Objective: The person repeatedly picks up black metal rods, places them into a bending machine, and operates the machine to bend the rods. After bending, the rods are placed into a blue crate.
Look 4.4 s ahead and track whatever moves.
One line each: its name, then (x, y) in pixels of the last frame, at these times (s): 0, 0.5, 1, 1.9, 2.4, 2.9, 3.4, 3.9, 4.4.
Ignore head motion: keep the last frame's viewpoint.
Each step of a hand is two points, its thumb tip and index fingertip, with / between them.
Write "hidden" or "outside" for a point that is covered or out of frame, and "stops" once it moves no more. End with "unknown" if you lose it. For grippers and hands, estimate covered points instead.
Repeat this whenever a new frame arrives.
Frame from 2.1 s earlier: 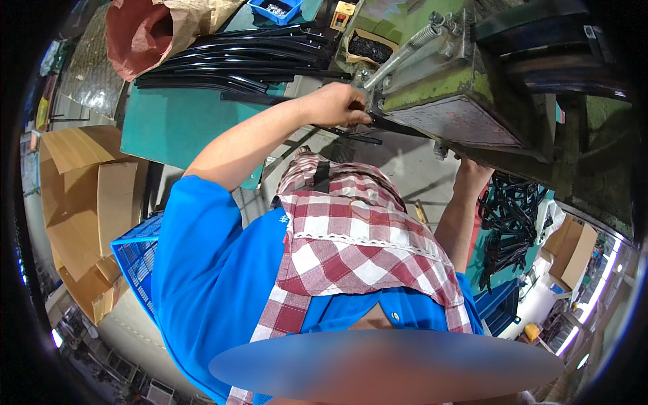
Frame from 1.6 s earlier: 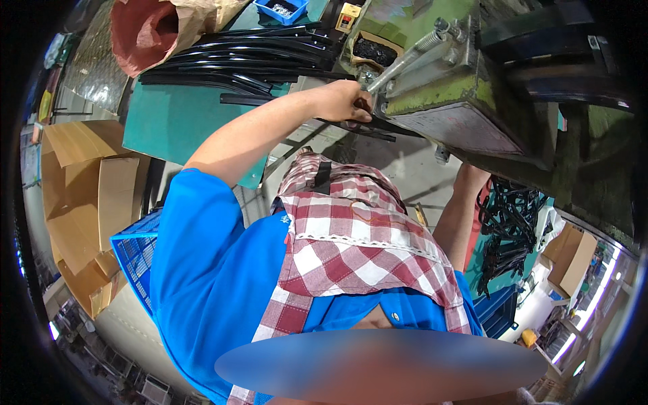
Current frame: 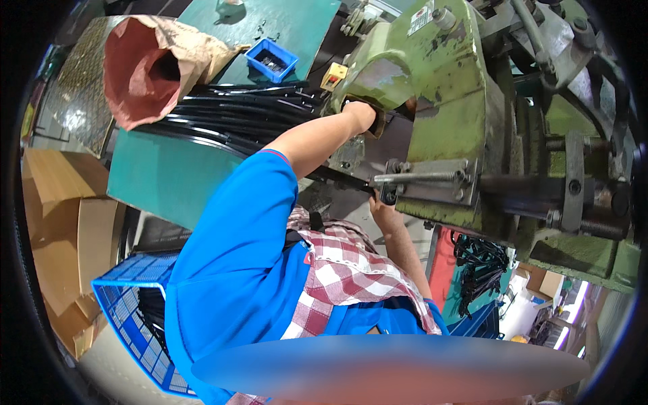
black metal tube frame: (339, 178) (343, 180) (347, 175) (341, 201) (352, 185) (354, 180) (359, 180) (367, 181) (356, 180)
left hand: (365, 120)/(362, 121) (366, 118)/(364, 119) (362, 129)/(365, 129) (367, 181)/(358, 171) (367, 182)/(356, 176) (361, 183)/(350, 176) (362, 184)/(352, 177) (367, 188)/(346, 186) (350, 193)/(338, 183)
right hand: (370, 198)/(373, 183) (379, 204)/(382, 192) (379, 203)/(388, 195) (380, 209)/(382, 199) (368, 187)/(376, 170) (361, 186)/(368, 173) (368, 186)/(373, 169) (380, 188)/(380, 175) (385, 185)/(387, 173)

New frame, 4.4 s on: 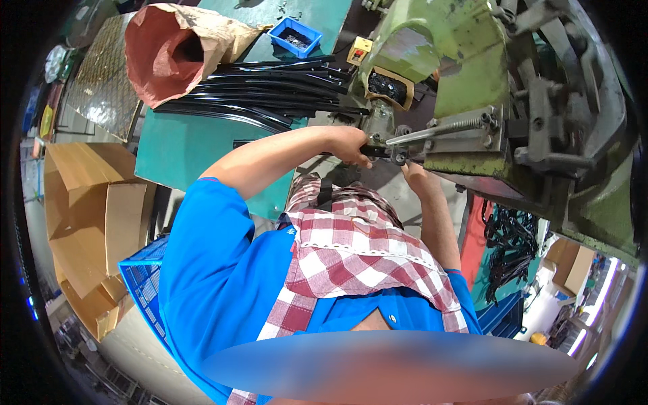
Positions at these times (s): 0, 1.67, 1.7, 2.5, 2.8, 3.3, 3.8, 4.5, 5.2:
black metal tube frame: (375, 152) (380, 345) (365, 354) outside (402, 370) hidden hidden hidden hidden
left hand: (367, 165)/(356, 155) (350, 245)/(364, 253) (348, 246)/(361, 254) (333, 257)/(341, 257) (336, 252)/(344, 249) (348, 251)/(352, 246) (356, 221)/(356, 216) (338, 191)/(334, 187) (253, 88)/(254, 89)
right hand: (407, 158)/(409, 146) (370, 404)/(362, 387) outside/(346, 399) outside (389, 356)/(388, 355) (356, 254)/(358, 254) (406, 173)/(409, 171) (444, 126)/(449, 112) (475, 119)/(483, 105)

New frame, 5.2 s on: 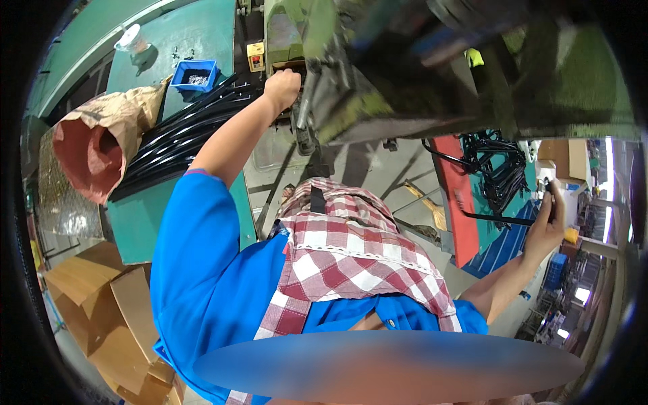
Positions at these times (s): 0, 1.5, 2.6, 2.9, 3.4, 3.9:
bent black metal crossbar: (501, 219) (403, 228) (382, 180) (369, 201) (363, 199) (363, 199)
curved black metal tube: hidden hidden hidden (206, 168) (206, 168) (204, 184)
left hand: (294, 84)/(293, 85) (363, 149)/(346, 141) (360, 154)/(347, 151) (254, 152)/(253, 149) (246, 163)/(248, 153) (241, 176)/(240, 169)
right hand: (549, 194)/(556, 182) (385, 178)/(379, 164) (380, 149)/(377, 140) (386, 152)/(386, 141) (396, 151)/(395, 141) (387, 157)/(386, 150)

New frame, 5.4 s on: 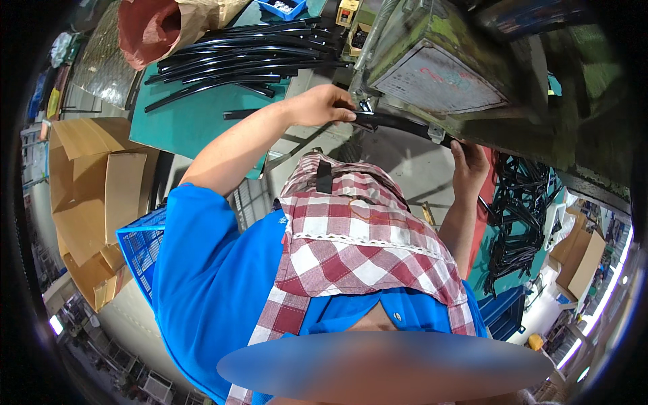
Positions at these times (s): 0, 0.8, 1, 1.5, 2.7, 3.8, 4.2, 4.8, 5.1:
bent black metal crossbar: (364, 124) (364, 124) (364, 124) (353, 129) (489, 209) (499, 215) (497, 216) (485, 210) (474, 207)
curved black metal tube: (359, 117) (364, 102) (366, 104) (352, 104) (360, 106) (363, 106) (367, 134) (364, 138) (356, 134)
left hand: (354, 119)/(352, 114) (365, 98)/(354, 95) (363, 103)/(351, 98) (370, 109)/(348, 101) (386, 47)/(385, 49) (386, 46)/(383, 48) (379, 46)/(377, 47) (374, 44)/(374, 46) (377, 40)/(380, 40)
right hand: (454, 145)/(459, 137) (455, 135)/(456, 133) (445, 138)/(449, 133) (379, 123)/(389, 105) (401, 142)/(407, 126) (412, 142)/(420, 131) (413, 163)/(420, 155) (420, 160)/(420, 148) (417, 157)/(416, 145)

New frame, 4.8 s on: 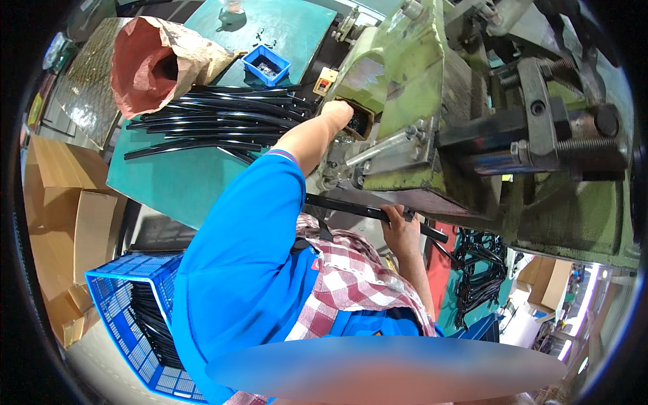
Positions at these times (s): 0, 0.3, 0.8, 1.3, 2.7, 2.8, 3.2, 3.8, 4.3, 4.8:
bent black metal crossbar: (446, 253) (441, 252) (441, 250) hidden hidden hidden hidden hidden (405, 215) (397, 218)
curved black metal tube: (339, 206) (334, 203) (328, 200) (321, 191) (323, 179) (329, 177) (350, 181) (342, 178) (354, 190) (331, 204)
left hand: (343, 116)/(343, 117) (346, 112)/(349, 112) (341, 162)/(344, 159) (336, 168)/(338, 159) (339, 180)/(324, 181) (342, 182)/(328, 182) (342, 192)/(335, 186) (336, 190)/(332, 178) (372, 203)/(369, 188) (330, 208)/(319, 209)
right hand: (385, 220)/(385, 211) (381, 218)/(381, 208) (377, 213)/(377, 200) (360, 206)/(363, 189) (344, 187)/(353, 171) (350, 188)/(358, 175) (364, 195)/(371, 185) (380, 195)/(391, 187) (396, 220)/(398, 218) (448, 274)/(441, 249)

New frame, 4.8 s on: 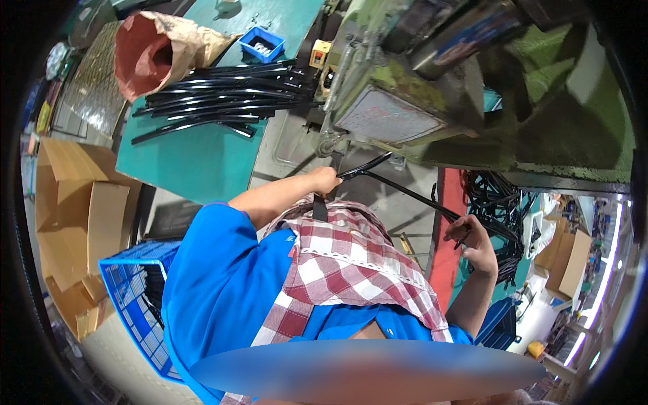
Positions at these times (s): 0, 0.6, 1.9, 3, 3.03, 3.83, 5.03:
bent black metal crossbar: (410, 192) (356, 189) (350, 179) (333, 157) (334, 157) (311, 155) (311, 155)
curved black metal tube: (339, 177) (406, 207) (393, 187) (383, 162) (383, 164) (375, 151) hidden
curved black metal tube: (194, 120) (194, 120) (194, 120) (194, 120) (194, 120) (322, 157) (361, 147)
left hand: (340, 184)/(329, 185) (340, 107)/(343, 103) (366, 146)/(364, 144) (297, 132)/(296, 128) (286, 130)/(285, 127) (340, 173)/(347, 160) (350, 140)/(352, 136)
right hand: (464, 253)/(457, 225) (404, 216)/(412, 204) (391, 193)/(398, 182) (385, 172)/(390, 162) (386, 172)/(391, 161) (378, 186)/(381, 169) (449, 164)/(454, 155)

